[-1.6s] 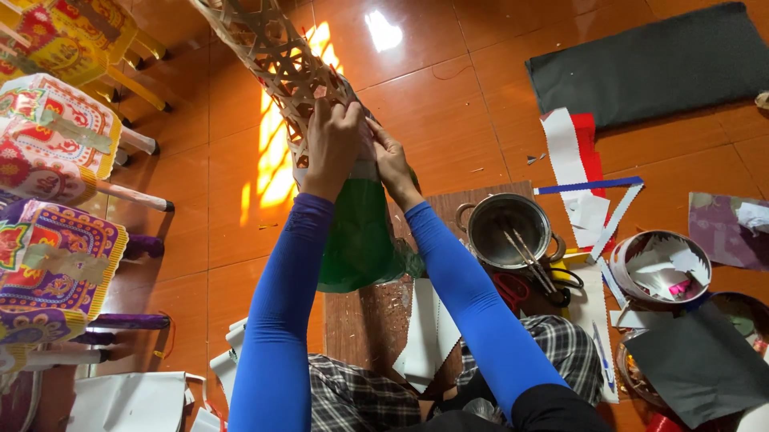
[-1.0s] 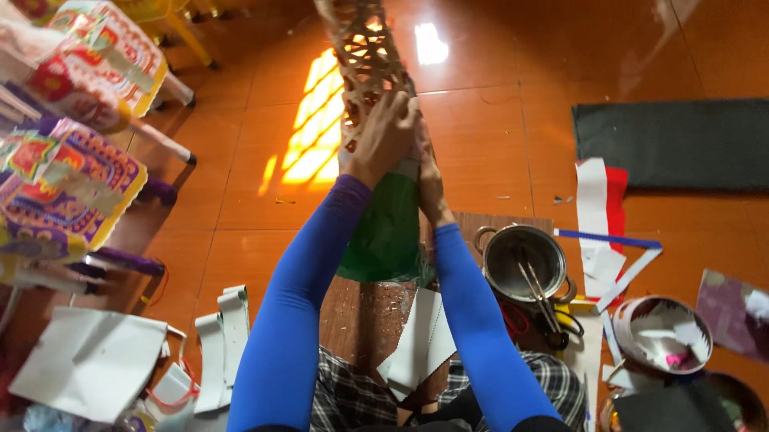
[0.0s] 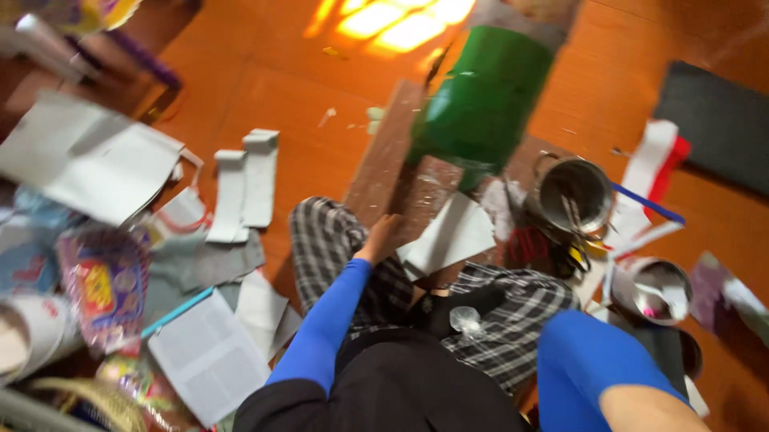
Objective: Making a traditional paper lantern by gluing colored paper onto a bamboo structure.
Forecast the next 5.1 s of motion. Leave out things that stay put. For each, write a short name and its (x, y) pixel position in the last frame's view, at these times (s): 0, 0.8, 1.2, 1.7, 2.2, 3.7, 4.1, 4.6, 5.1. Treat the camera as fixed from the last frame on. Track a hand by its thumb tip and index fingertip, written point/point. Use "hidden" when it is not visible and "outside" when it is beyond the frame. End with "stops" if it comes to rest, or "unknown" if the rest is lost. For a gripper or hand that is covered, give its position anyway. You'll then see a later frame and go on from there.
green paper strip with white back: (445, 235) (438, 227) (435, 238) (421, 232) (428, 222) (430, 220) (436, 214) (435, 214) (429, 213)
thin glue stick: (570, 232) (570, 232) (570, 232) (573, 227) (576, 222) (438, 207) (437, 261) (464, 240) (472, 232)
left hand: (405, 234)/(405, 219) (428, 249)/(414, 231) (407, 246)/(408, 240) (419, 247)/(415, 244) (417, 237)/(420, 246) (421, 250)/(429, 242) (428, 238)/(436, 238) (425, 237)/(434, 237) (420, 243)/(427, 240)
right hand: (539, 198)/(522, 191) (587, 169)/(575, 156) (438, 191)/(433, 175) (470, 221)/(468, 203) (561, 242)/(570, 234) (459, 235)/(453, 217) (462, 289)/(457, 277) (481, 277)/(478, 261) (480, 251)/(479, 239)

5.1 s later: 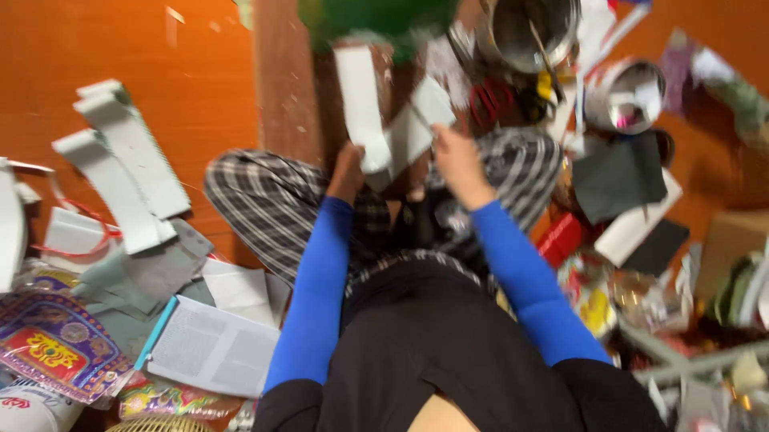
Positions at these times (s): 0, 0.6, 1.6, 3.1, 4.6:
green paper strip with white back: (362, 106) (366, 87) (366, 90) (373, 101) outside
left hand: (365, 146)/(371, 138) (362, 132)/(343, 111) (365, 153)/(371, 136) (374, 155)/(362, 116) outside
right hand: (439, 141)/(433, 127) (475, 144)/(478, 136) (446, 224)/(444, 207) (394, 143)/(395, 134) outside

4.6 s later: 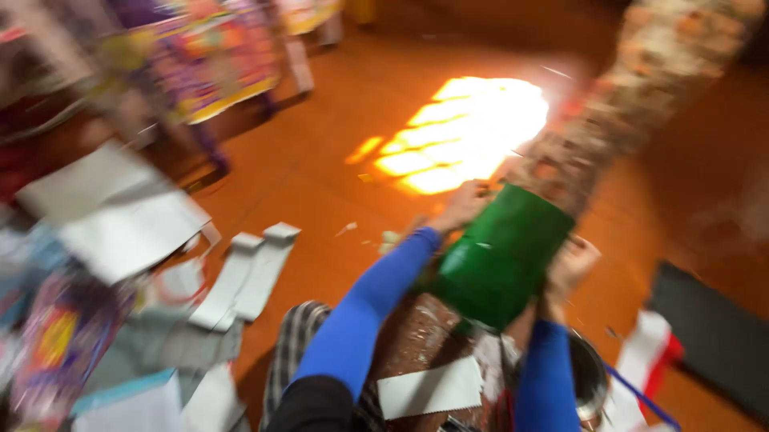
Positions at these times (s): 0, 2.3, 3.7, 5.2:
green paper strip with white back: (531, 216) (524, 183) stops
green paper strip with white back: (430, 388) (430, 388) (430, 388) (459, 371)
left hand: (500, 196)/(489, 185) (340, 241)/(346, 242) (401, 298)/(404, 294) (428, 364)/(434, 358)
right hand: (571, 237)/(576, 239) (548, 361)/(536, 356) (532, 376)/(536, 361) (550, 398)/(557, 397)

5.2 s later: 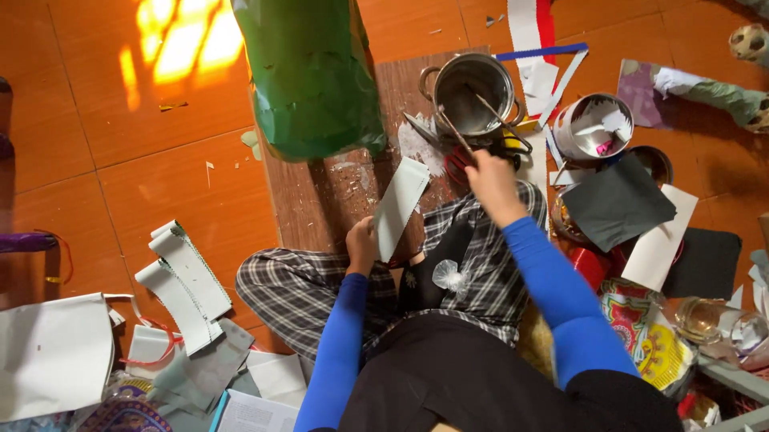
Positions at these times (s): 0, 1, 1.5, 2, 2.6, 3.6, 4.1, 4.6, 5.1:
woven bamboo horse frame with green paper: (306, 66) (306, 66) (306, 66) (306, 66) (306, 66) (306, 66) (306, 66) (306, 66) outside
green paper strip with white back: (399, 206) (340, 210) (329, 202) (337, 217) (322, 210) (347, 213) (333, 206) outside outside
thin glue stick: (457, 134) (369, 210) (354, 231) (348, 223) (339, 214) hidden hidden hidden hidden
left hand: (374, 225)/(374, 215) (350, 232)/(343, 226) (348, 226)/(354, 223) (337, 224)/(346, 216) (335, 232)/(341, 223) (332, 212)/(344, 204) (347, 199)/(341, 184) outside outside
right hand: (472, 162)/(476, 155) (398, 221)/(388, 209) (390, 243)/(377, 235) (407, 246)/(396, 240) (373, 228)/(356, 214) (426, 173)/(421, 136) (355, 208)/(344, 178) outside outside

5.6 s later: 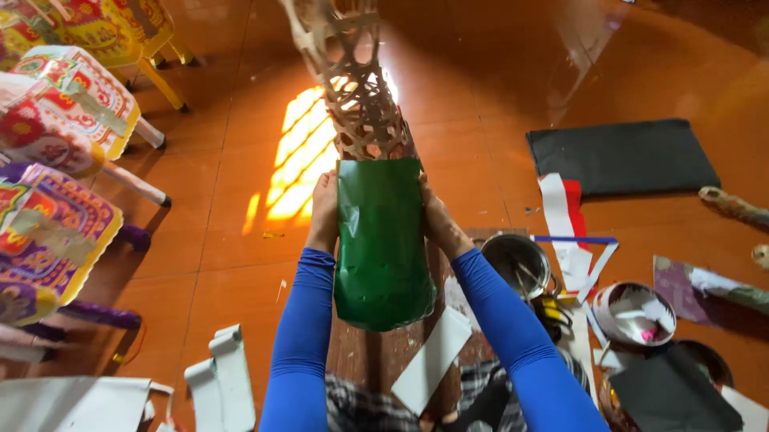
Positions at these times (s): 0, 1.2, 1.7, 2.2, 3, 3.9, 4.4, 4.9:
woven bamboo horse frame with green paper: (376, 174) (315, 288) (360, 224) (400, 225) (443, 226) (408, 189) (404, 200) (405, 202)
green paper strip with white back: (380, 190) (334, 313) (356, 246) hidden hidden hidden hidden hidden
left hand: (334, 170)/(345, 176) (309, 288)/(332, 268) (306, 247)/(329, 221) (395, 313)/(405, 306) (403, 303)/(390, 290) (397, 251)/(358, 218) (381, 246)/(362, 201) (385, 261)/(345, 219)
right hand: (424, 177)/(403, 180) (378, 317)/(362, 275) (359, 217)/(395, 126) unknown

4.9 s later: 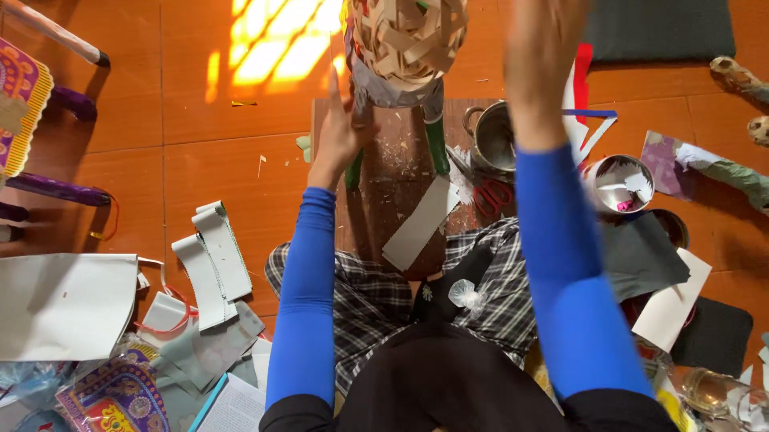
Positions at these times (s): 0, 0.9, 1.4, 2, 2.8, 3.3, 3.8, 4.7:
woven bamboo horse frame with green paper: (399, 54) (401, 34) (410, 56) (415, 36) (392, 14) (400, 11) (404, 5) outside
left hand: (376, 123)/(330, 68) (375, 135)/(362, 103) (368, 127)/(363, 91) (377, 212)/(370, 201) (376, 126)/(350, 108) (363, 129)/(341, 94) outside (388, 20)/outside

